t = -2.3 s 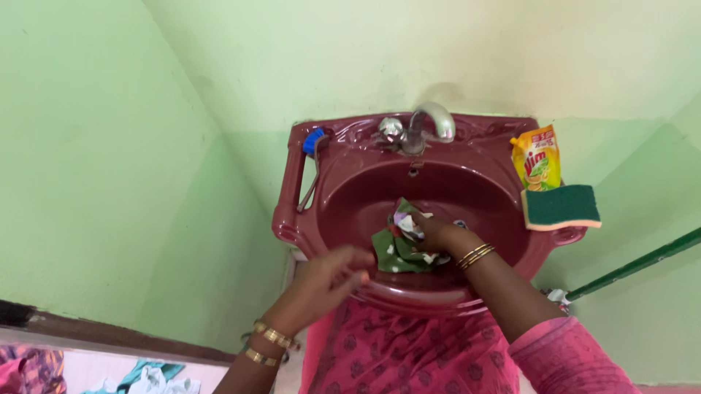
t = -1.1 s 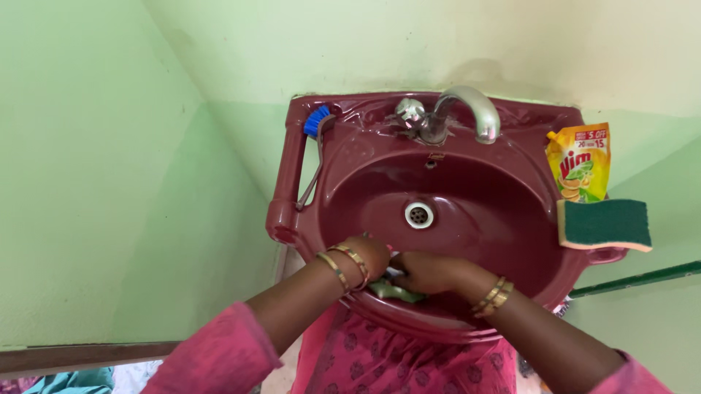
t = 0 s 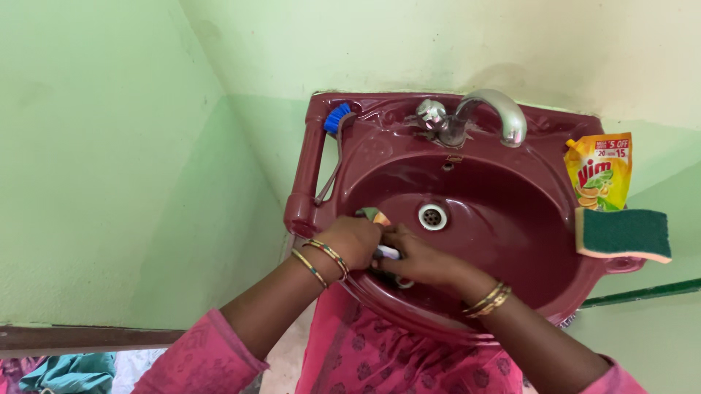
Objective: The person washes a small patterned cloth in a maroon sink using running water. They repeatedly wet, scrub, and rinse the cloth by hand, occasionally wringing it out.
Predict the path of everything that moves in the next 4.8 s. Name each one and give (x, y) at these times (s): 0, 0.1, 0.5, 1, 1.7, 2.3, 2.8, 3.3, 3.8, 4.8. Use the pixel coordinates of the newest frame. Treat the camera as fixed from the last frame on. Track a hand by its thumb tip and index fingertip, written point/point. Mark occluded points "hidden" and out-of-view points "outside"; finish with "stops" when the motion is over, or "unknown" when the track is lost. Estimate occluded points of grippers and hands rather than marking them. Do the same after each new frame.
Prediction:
green floral patterned cloth: (384, 250) (385, 253) (381, 244) (393, 252) (426, 285) (426, 285) (445, 273) (479, 297) (506, 286) (512, 235)
left hand: (370, 259)/(368, 244) (371, 260)/(370, 239) (370, 248)/(368, 242) (383, 262)/(384, 261) (422, 272)/(404, 247) (411, 276)/(404, 276) (435, 272)/(422, 266) (470, 309)/(451, 307) (478, 297)/(474, 297) (488, 265)/(488, 261)
right hand: (379, 264)/(372, 238) (381, 263)/(372, 238) (385, 265)/(373, 252) (402, 278)/(391, 269) (436, 284)/(427, 267) (435, 294)/(418, 279) (456, 278)/(445, 272) (500, 302)/(479, 292) (522, 296)/(505, 289) (517, 250)/(509, 245)

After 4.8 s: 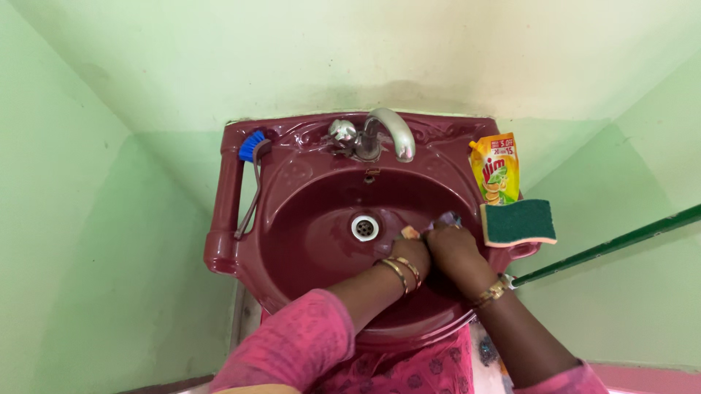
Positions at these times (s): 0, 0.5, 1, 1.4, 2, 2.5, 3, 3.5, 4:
green floral patterned cloth: (432, 230) (417, 218) (418, 201) (414, 183) (404, 182) (382, 205) (376, 181) (363, 188) (353, 203)
left hand: (417, 260)/(418, 256) (408, 229)/(413, 212) (406, 220)/(410, 207) (399, 197)/(401, 188) (389, 189)/(391, 179) (372, 229)/(372, 210) (362, 197)/(364, 183) (347, 196)/(347, 183) (340, 212)/(342, 199)
right hand: (432, 244)/(427, 240) (424, 231)/(423, 218) (426, 220)/(423, 211) (424, 206)/(420, 194) (411, 198)/(408, 184) (391, 228)/(386, 212) (386, 199)/(380, 183) (365, 205)/(363, 190) (361, 213)/(353, 204)

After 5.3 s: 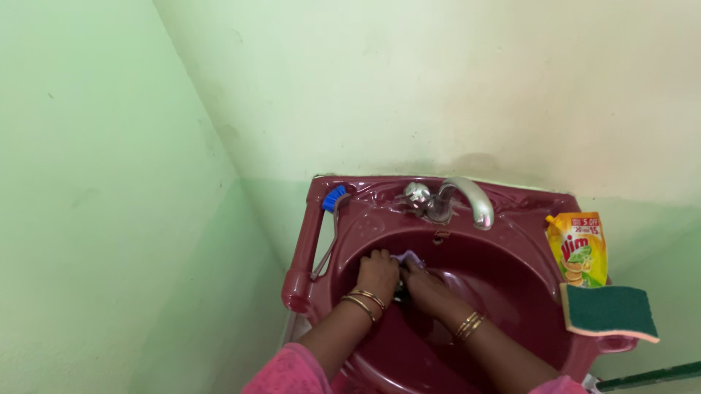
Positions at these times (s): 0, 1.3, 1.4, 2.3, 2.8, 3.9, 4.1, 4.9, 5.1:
green floral patterned cloth: (403, 266) (381, 238) (380, 234) (386, 221) (396, 221) (444, 228) (445, 223) (489, 223) (492, 220)
left hand: (387, 280)/(387, 263) (358, 255)/(361, 241) (362, 249)/(358, 226) (375, 226)/(372, 207) (385, 225)/(380, 212) (425, 243)/(430, 222) (432, 239)/(434, 218) (467, 244)/(465, 226) (472, 228)/(470, 226)
right hand: (412, 290)/(395, 267) (394, 270)/(385, 237) (386, 266)/(373, 228) (387, 237)/(379, 213) (392, 237)/(388, 212) (438, 248)/(438, 230) (447, 237)/(445, 223) (476, 233)/(475, 226) (479, 226)/(478, 222)

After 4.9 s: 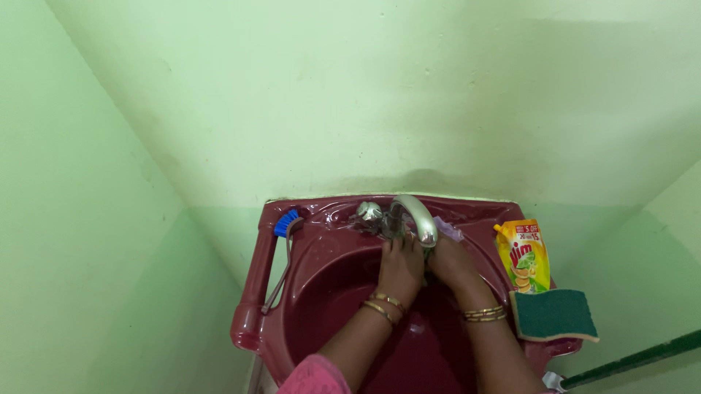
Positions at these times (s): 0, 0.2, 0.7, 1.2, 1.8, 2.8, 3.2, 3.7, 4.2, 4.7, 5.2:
green floral patterned cloth: (437, 235) (440, 232) (448, 241) (453, 239) (463, 245) (475, 264) (474, 263) (465, 256) (453, 242) (455, 232) (448, 228)
left hand: (417, 258)/(415, 240) (421, 241)/(420, 239) (419, 245)/(421, 237) (441, 242)/(446, 228) (443, 261)/(457, 241) (453, 273)/(466, 256) (450, 270)/(464, 256) (438, 264)/(452, 244) (430, 251)/(436, 222) (435, 244)/(444, 221) (430, 243)/(436, 217)
right hand: (425, 246)/(425, 239) (428, 239)/(428, 234) (438, 249)/(436, 235) (449, 247)/(453, 242) (454, 261)/(462, 256) (465, 286)/(480, 274) (464, 284)/(476, 272) (456, 274)/(465, 258) (448, 251)/(455, 233) (460, 245)/(464, 225) (445, 238)/(454, 217)

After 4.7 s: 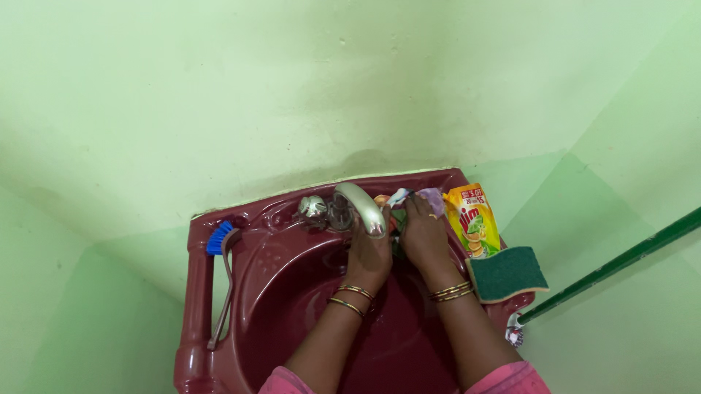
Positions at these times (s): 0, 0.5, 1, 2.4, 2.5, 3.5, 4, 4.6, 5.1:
left hand: (384, 227)/(388, 202) (379, 228)/(379, 199) (377, 223)/(381, 200) (389, 243)/(384, 206) (388, 240)/(387, 205) (373, 235)/(371, 218) (378, 235)/(374, 216) (380, 235)/(378, 215) (391, 228)/(391, 201)
right hand: (410, 221)/(410, 199) (394, 217)/(399, 194) (393, 227)/(391, 204) (402, 224)/(410, 199) (400, 222)/(412, 197) (378, 232)/(378, 211) (382, 233)/(383, 214) (389, 231)/(392, 210) (396, 230)/(403, 211)

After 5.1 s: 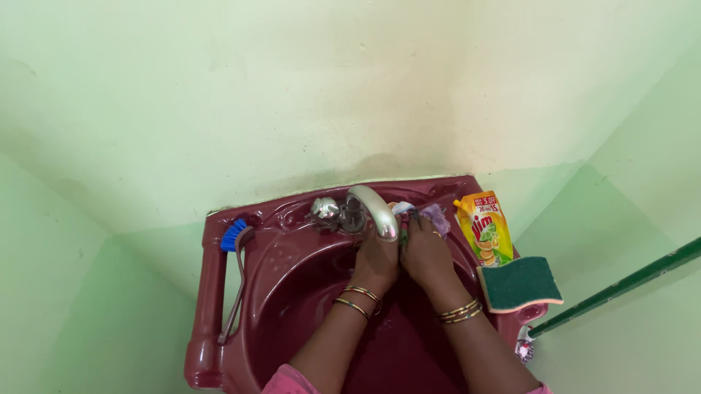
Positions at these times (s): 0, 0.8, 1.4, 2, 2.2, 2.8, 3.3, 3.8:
green floral patterned cloth: (411, 218) (419, 221) (429, 231) (432, 234) (433, 232) (431, 230) (427, 230) (430, 225)
left hand: (400, 230)/(401, 203) (404, 251)/(410, 217) (412, 260)/(419, 225) (418, 264)/(425, 229) (416, 257)/(424, 230) (414, 258)/(421, 226) (410, 253)/(417, 223) (412, 261)/(422, 222)
right hand: (404, 233)/(412, 215) (416, 242)/(422, 225) (420, 259)/(433, 243) (421, 280)/(439, 248) (421, 282)/(435, 246) (421, 269)/(435, 245) (417, 254)/(440, 229) (421, 247)/(449, 224)

